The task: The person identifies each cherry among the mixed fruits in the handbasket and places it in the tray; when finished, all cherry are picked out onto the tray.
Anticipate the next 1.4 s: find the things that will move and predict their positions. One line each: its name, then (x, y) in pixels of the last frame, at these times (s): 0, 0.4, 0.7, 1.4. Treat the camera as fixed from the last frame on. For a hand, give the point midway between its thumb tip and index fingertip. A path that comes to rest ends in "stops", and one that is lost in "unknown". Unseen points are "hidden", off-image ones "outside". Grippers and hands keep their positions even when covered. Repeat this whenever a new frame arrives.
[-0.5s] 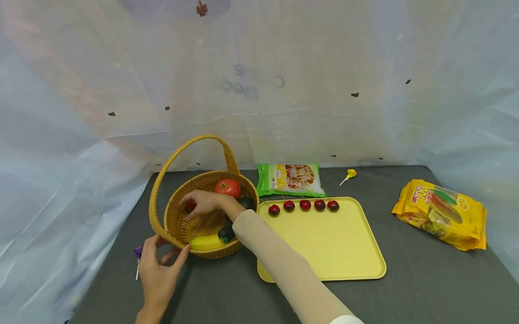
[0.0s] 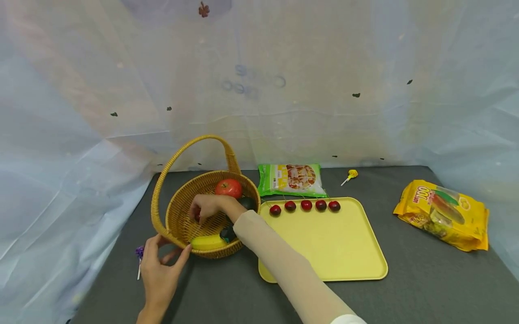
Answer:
dark red cherry: (196, 213) (194, 207) (235, 202) (330, 189)
right hand: (191, 224) (188, 217) (215, 196) (323, 191)

